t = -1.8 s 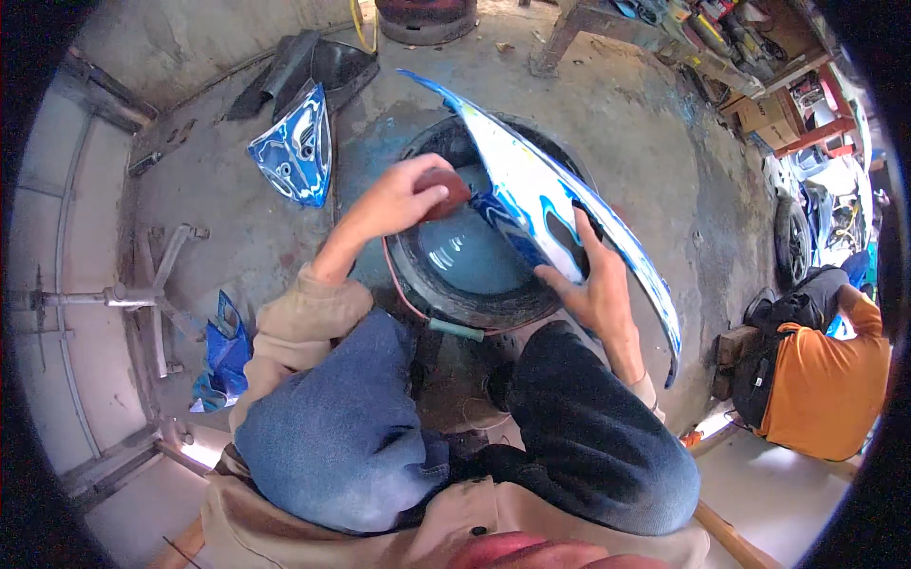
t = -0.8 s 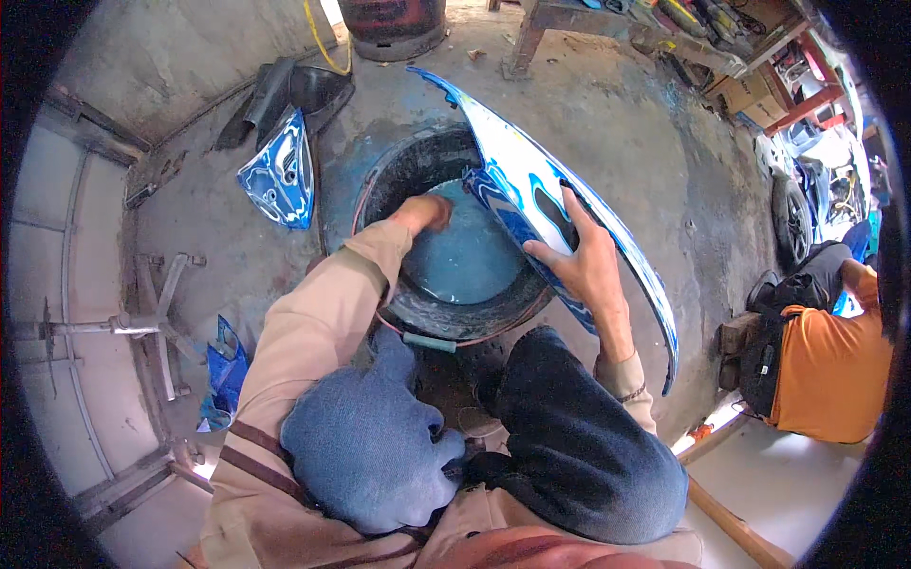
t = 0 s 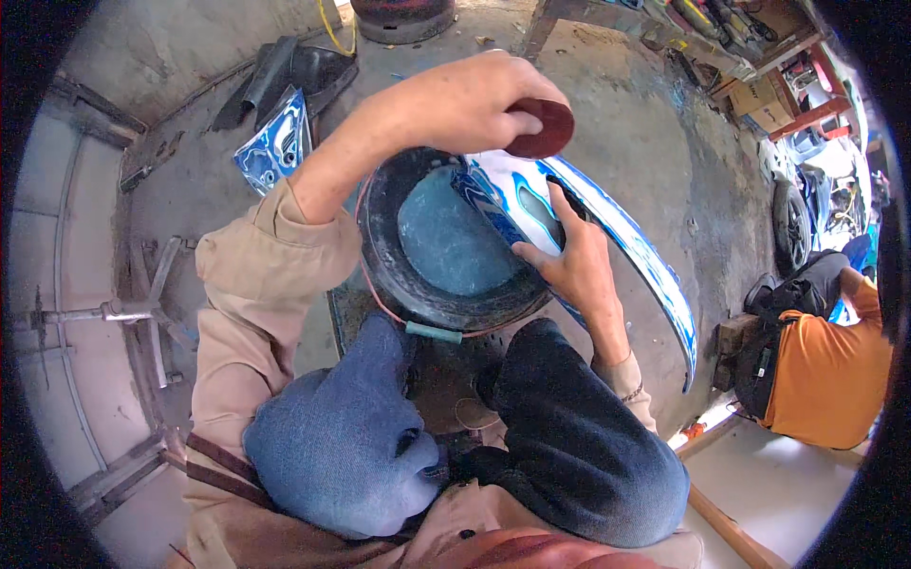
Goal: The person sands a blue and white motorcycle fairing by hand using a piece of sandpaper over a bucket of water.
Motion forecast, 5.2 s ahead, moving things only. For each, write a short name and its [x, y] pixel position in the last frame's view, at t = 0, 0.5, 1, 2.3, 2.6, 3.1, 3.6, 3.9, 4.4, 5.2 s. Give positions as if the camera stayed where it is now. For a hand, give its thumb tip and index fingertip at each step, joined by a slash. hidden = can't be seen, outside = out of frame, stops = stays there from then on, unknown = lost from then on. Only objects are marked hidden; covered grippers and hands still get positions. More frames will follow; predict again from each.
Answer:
long blue and white motorcycle fairing: [549, 191] [551, 190] [534, 185] [496, 200] [495, 195] [487, 199] [485, 190] stops
reddish-brown sandpaper disc: [537, 127] hidden hidden hidden [331, 99] hidden hidden hidden hidden [376, 120]
left hand: [531, 129]/[561, 113] [509, 171]/[547, 152] [486, 190]/[513, 159] [394, 149]/[399, 114] [333, 103]/[338, 91] [408, 152]/[414, 120] [377, 151]/[385, 115] [393, 163]/[402, 132] [361, 141]/[372, 121] [373, 135]/[389, 115]
right hand: [520, 249]/[552, 181] [522, 247]/[554, 180] [517, 252]/[548, 184] [502, 279]/[520, 201] [504, 278]/[522, 199] [494, 248]/[515, 176] [458, 240]/[495, 163] [461, 240]/[499, 163] [463, 242]/[502, 164] [467, 245]/[502, 164]

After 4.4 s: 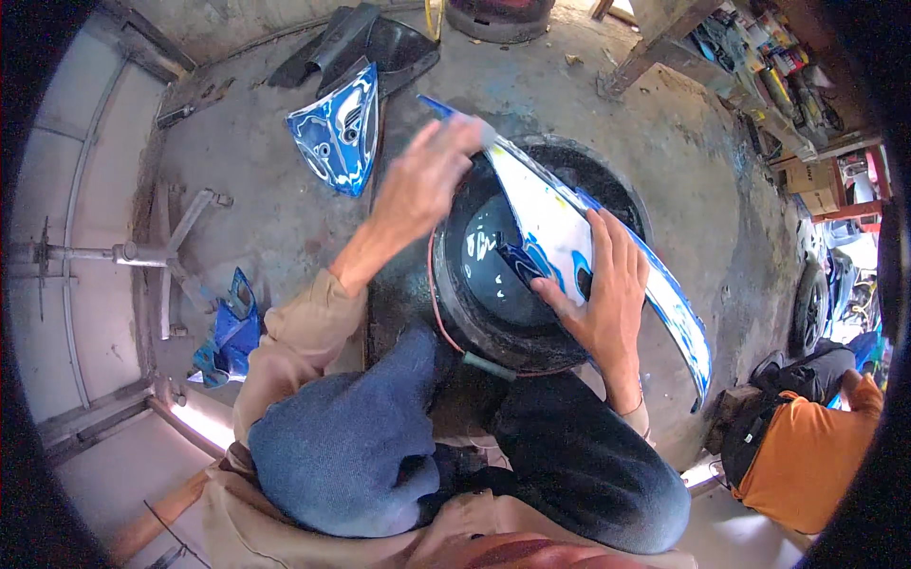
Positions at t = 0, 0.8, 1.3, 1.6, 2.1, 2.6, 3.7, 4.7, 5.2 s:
reddish-brown sandpaper disc: hidden [475, 129] [482, 127] [468, 116] [458, 117] [464, 110] [481, 127] [488, 130] [454, 94]
left hand: [453, 147]/[469, 127] [471, 145]/[490, 126] [464, 126]/[482, 116] [458, 119]/[474, 109] [449, 117]/[463, 106] [448, 107]/[454, 99] [451, 112]/[468, 108] [473, 128]/[492, 116] [449, 102]/[466, 94]

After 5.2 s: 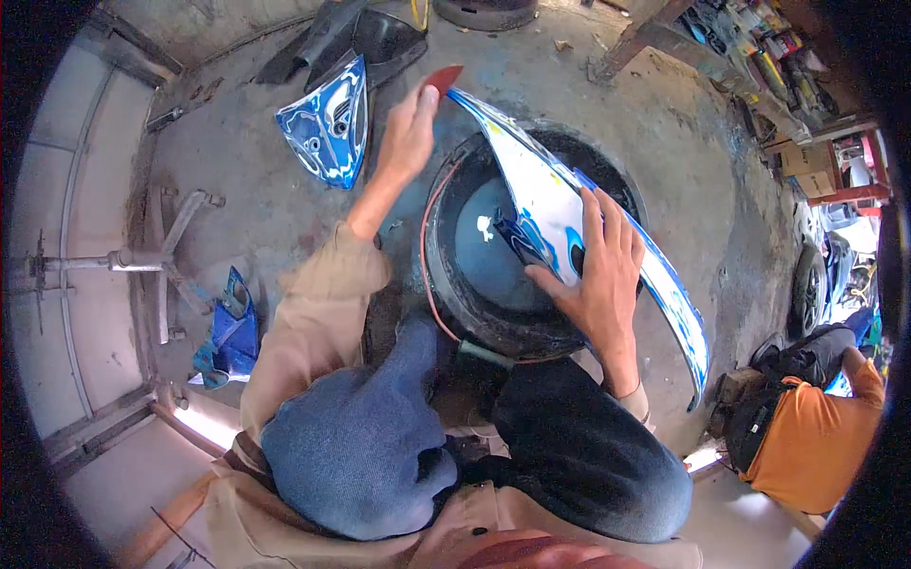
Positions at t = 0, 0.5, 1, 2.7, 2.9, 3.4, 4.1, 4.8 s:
reddish-brown sandpaper disc: [440, 83] [456, 129] [413, 101] [429, 112] [468, 149] [441, 125] [466, 153] [471, 158]
left hand: [435, 90]/[452, 82] [437, 130]/[457, 107] [416, 112]/[425, 110] [419, 118]/[440, 108] [453, 147]/[479, 128] [434, 140]/[457, 116] [444, 151]/[466, 124] [448, 153]/[466, 127]

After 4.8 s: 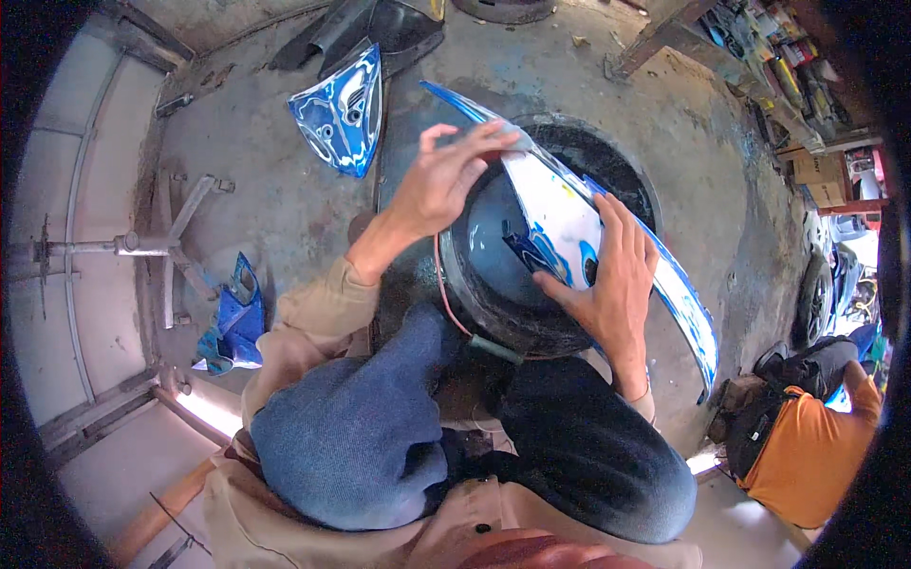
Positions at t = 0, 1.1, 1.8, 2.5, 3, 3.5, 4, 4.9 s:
reddish-brown sandpaper disc: [490, 149] [447, 104] [434, 95] [397, 101] [460, 131] [454, 118] [449, 106] hidden
left hand: [467, 143]/[486, 118] [447, 123]/[464, 100] [426, 105]/[434, 85] [411, 99]/[404, 81] [465, 127]/[480, 117] [451, 123]/[467, 111] [450, 113]/[464, 99] [460, 127]/[473, 115]

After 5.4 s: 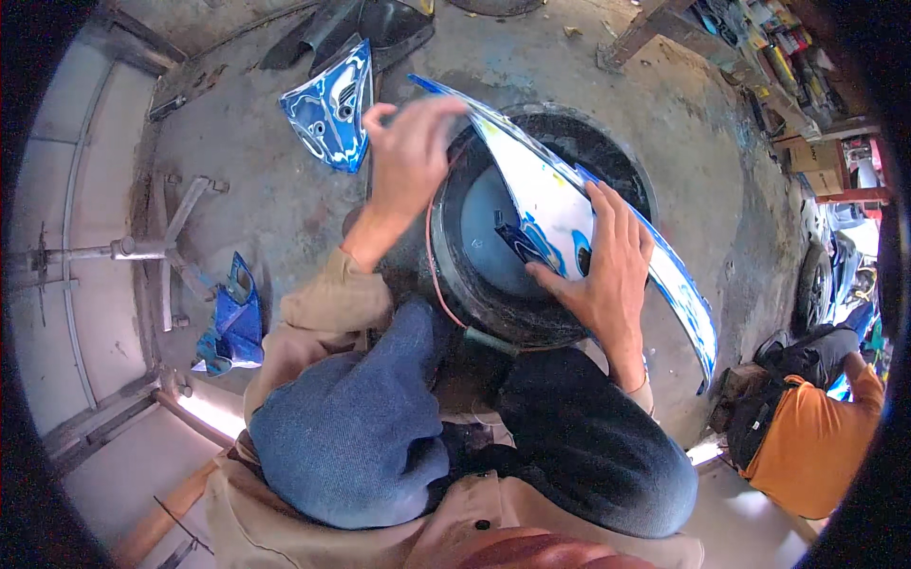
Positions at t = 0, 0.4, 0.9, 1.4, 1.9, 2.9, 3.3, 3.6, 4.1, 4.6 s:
long blue and white motorcycle fairing: [570, 208] [571, 208] [570, 208] [576, 213] [585, 214] [582, 212] [588, 231] [581, 248] [583, 258] [582, 257]
reddish-brown sandpaper disc: hidden hidden hidden hidden [437, 87] [441, 120] [485, 231] [454, 232] [406, 183] [442, 207]
left hand: [447, 120]/[459, 112] [455, 122]/[469, 115] [436, 108]/[452, 98] [465, 134]/[478, 125] [433, 91]/[439, 81] [447, 122]/[449, 102] [479, 230]/[482, 220] [458, 230]/[456, 214] [411, 182]/[419, 160] [467, 190]/[484, 174]

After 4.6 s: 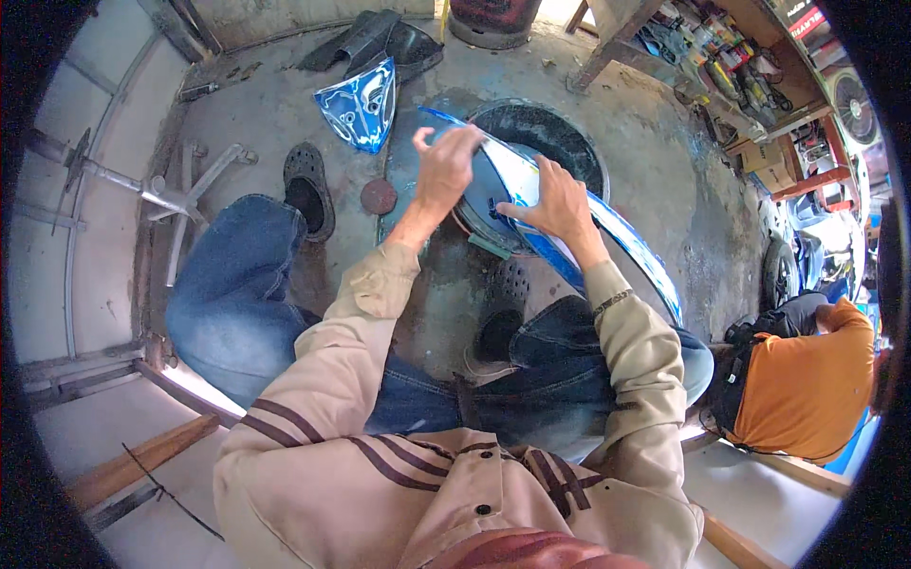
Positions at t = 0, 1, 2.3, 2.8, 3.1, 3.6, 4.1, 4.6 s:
long blue and white motorcycle fairing: [549, 196] [548, 188] [553, 199] [536, 196] [531, 194] [534, 204] stops
reddish-brown sandpaper disc: [453, 149] [488, 187] [446, 220] [395, 171] [408, 145] hidden hidden hidden
left hand: [468, 146]/[480, 135] [488, 191]/[496, 183] [452, 215]/[459, 211] [401, 175]/[399, 169] [416, 141]/[417, 128] [448, 157]/[455, 147] [452, 165]/[462, 157] [429, 156]/[440, 142]
right hand: [497, 212]/[537, 162] [502, 188]/[541, 156] [509, 196]/[538, 169] [481, 201]/[515, 163] [470, 201]/[512, 170] [482, 202]/[526, 183] [474, 203]/[509, 178] [474, 200]/[507, 170]

